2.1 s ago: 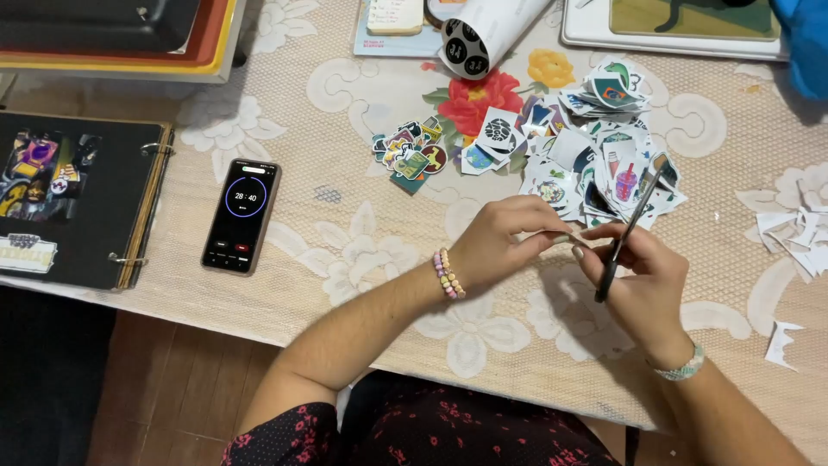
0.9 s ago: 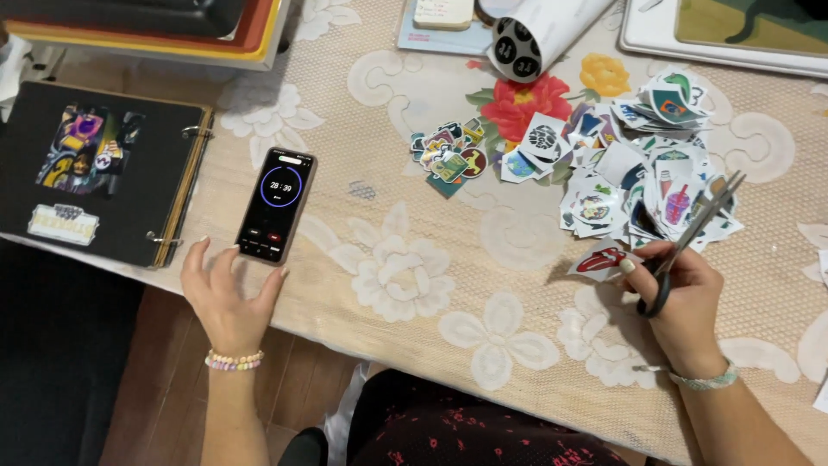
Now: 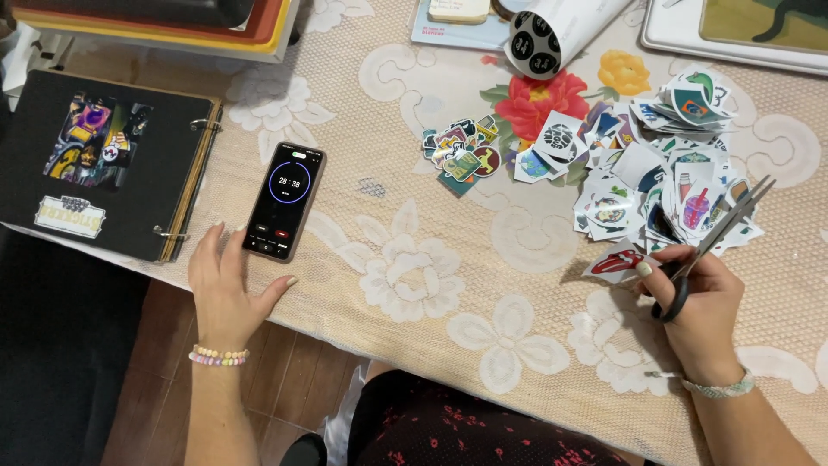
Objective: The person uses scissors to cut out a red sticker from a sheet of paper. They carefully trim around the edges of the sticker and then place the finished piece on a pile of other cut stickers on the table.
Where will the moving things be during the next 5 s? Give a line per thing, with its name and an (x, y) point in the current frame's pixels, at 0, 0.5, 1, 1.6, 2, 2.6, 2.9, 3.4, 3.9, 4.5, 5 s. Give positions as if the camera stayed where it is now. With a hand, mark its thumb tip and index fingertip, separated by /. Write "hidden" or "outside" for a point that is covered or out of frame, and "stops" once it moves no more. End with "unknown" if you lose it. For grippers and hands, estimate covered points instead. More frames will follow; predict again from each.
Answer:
smartphone: (285, 202) (285, 202) (285, 202) (285, 202) (285, 202) (290, 206) (293, 204) (315, 199) (327, 201) stops
left hand: (293, 277)/(242, 231) (326, 194)/(288, 140) (296, 250)/(252, 210) (326, 244)/(264, 175) (334, 206)/(292, 160) (301, 253)/(244, 214) (304, 252)/(239, 210) (323, 249)/(266, 264) (339, 252)/(279, 273) (335, 250)/(280, 268) (333, 250)/(284, 263)

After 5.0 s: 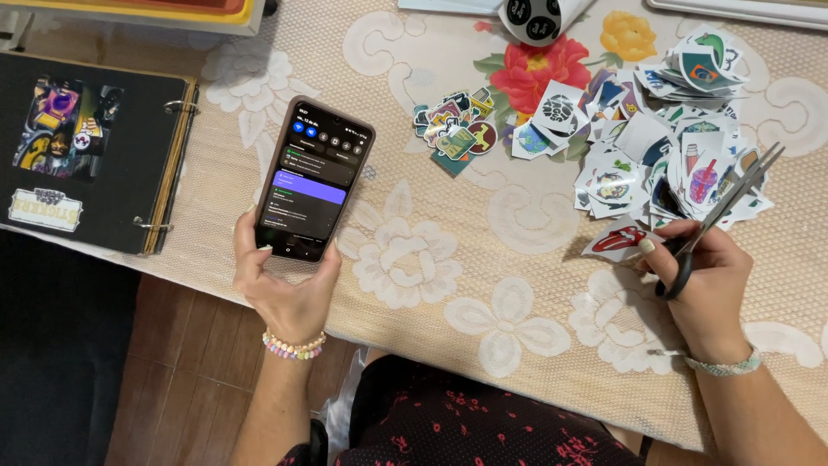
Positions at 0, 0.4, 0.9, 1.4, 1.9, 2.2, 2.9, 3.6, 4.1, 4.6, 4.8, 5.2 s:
black-handled scissors: (713, 220) (709, 221) (691, 230) (687, 227) (680, 224) (687, 221) stops
red lips-and-tongue sticker: (617, 239) (615, 241) (604, 246) stops
smartphone: (312, 180) (277, 176) stops
left hand: (323, 237)/(269, 253) (301, 229)/(233, 210) (319, 218)/(241, 179) (603, 273)/(585, 207) (337, 192)/(292, 148) (309, 212)/(256, 155) (314, 205)/(273, 154) (313, 206)/(272, 153) (308, 233)/(248, 174) (286, 248)/(249, 218) (286, 245)/(260, 222) (286, 245)/(278, 223)
right hand: (644, 241)/(657, 236) (642, 242)/(654, 233) (631, 249)/(643, 241) (626, 248)/(642, 234) (622, 245)/(636, 231) (627, 242)/(642, 229) (625, 240)/(640, 227) (625, 242)/(638, 227) (624, 242)/(639, 228) (629, 243)/(639, 237) stops

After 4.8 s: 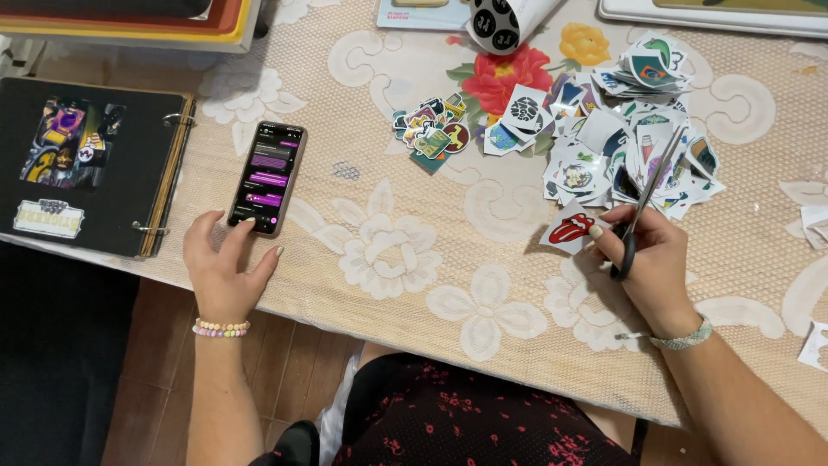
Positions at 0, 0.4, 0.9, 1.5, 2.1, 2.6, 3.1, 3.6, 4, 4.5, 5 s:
black-handled scissors: (643, 205) (644, 204) (643, 204) (642, 206) (615, 205) (605, 207) (599, 212) (561, 241) (563, 244) stops
red lips-and-tongue sticker: (571, 229) (571, 228) (570, 228) (570, 228) (551, 219) (546, 213) (543, 213) (532, 198) (539, 205) (538, 211) (539, 212)
left hand: (275, 244)/(249, 222) (275, 243)/(266, 222) (274, 247)/(272, 222) (494, 209)/(462, 141) (572, 237)/(567, 213) (564, 202)/(557, 216) (562, 213)/(555, 215) (551, 191)/(540, 199) (558, 203)/(546, 211) (554, 210)/(543, 216) (555, 213)/(543, 219)
right hand: (593, 227)/(602, 221) (592, 228)/(603, 222) (593, 228)/(603, 222) (592, 228)/(601, 221) (568, 224)/(577, 220) (556, 229)/(568, 222) (550, 233)/(564, 225) (529, 272)/(528, 262) (535, 271)/(537, 262) stops

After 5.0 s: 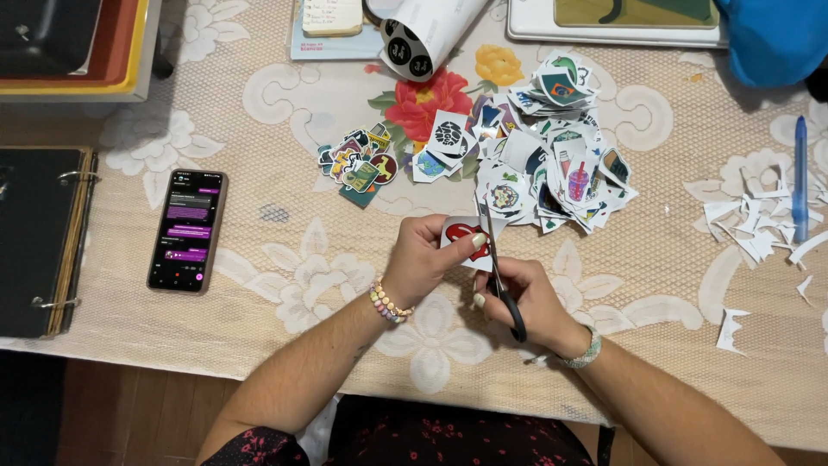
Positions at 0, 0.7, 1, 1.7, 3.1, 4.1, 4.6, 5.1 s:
red lips-and-tongue sticker: (467, 242) (469, 245) (472, 246) (473, 247) (481, 252) (477, 241) (473, 240) (475, 246)
left hand: (482, 242)/(471, 248) (486, 245)/(475, 254) (487, 246)/(476, 255) (486, 245)/(477, 251) (495, 256)/(485, 264) (488, 239)/(483, 249) (485, 231)/(482, 245) (483, 242)/(476, 254)

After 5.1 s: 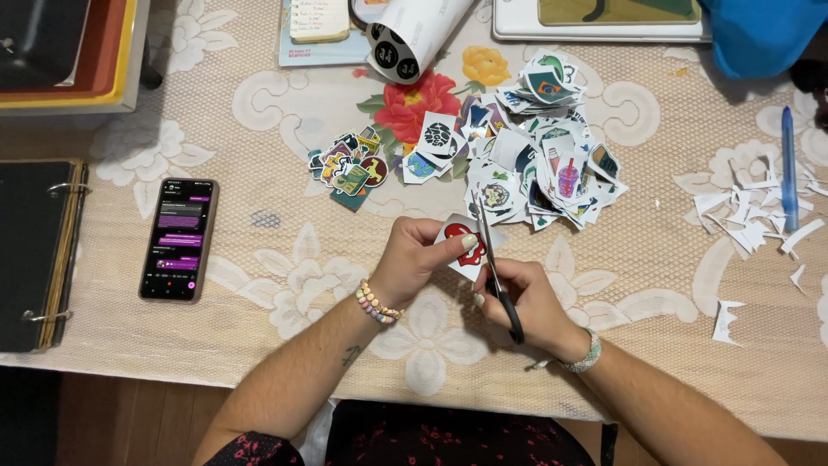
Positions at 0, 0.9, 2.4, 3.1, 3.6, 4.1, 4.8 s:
black-handled scissors: (493, 267) (493, 271) (495, 270) (498, 268) (498, 263) (510, 254) (507, 254)
red lips-and-tongue sticker: (466, 245) (467, 250) (471, 254) (473, 254) (476, 253) (488, 240) (486, 242)
left hand: (474, 241)/(466, 253) (477, 249)/(472, 254) (476, 253)/(471, 257) (482, 251)/(478, 257) (483, 251)/(480, 258) (248, 292)/(233, 286) (223, 311)/(179, 286)

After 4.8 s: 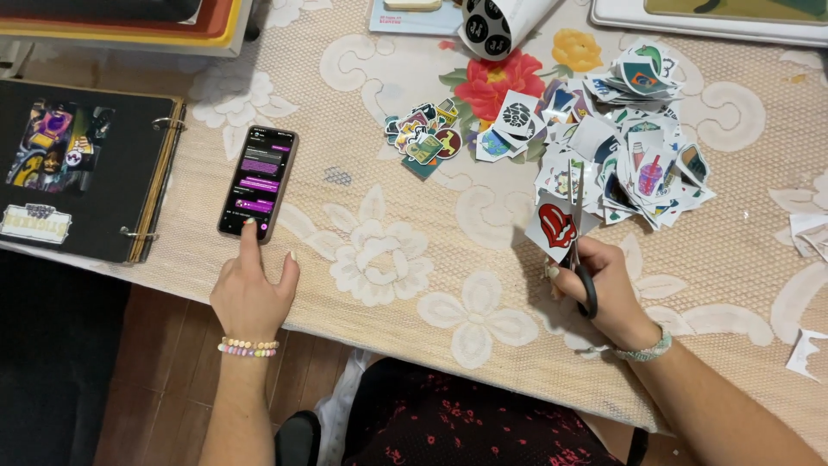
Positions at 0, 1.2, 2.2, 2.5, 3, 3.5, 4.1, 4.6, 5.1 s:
black-handled scissors: (576, 242) (595, 238) (595, 244) (593, 248) (576, 258) (575, 260) (578, 255) stops
red lips-and-tongue sticker: (555, 227) (579, 221) (579, 225) (573, 226) (558, 224) stops
left hand: (288, 256)/(254, 226) (579, 221)/(572, 227) (588, 226)/(580, 224) (580, 228)/(574, 221) (565, 229)/(560, 223) (562, 228)/(560, 225) (570, 229)/(566, 226) (561, 226)/(559, 222) (567, 230)/(565, 226)
right hand: (543, 269)/(549, 274) (558, 264)/(565, 258) (556, 264)/(566, 268) (559, 269)/(561, 261) (554, 288)/(554, 276) (554, 291)/(551, 282) (549, 285)/(547, 253) (554, 290)/(564, 224) (553, 291)/(563, 229)

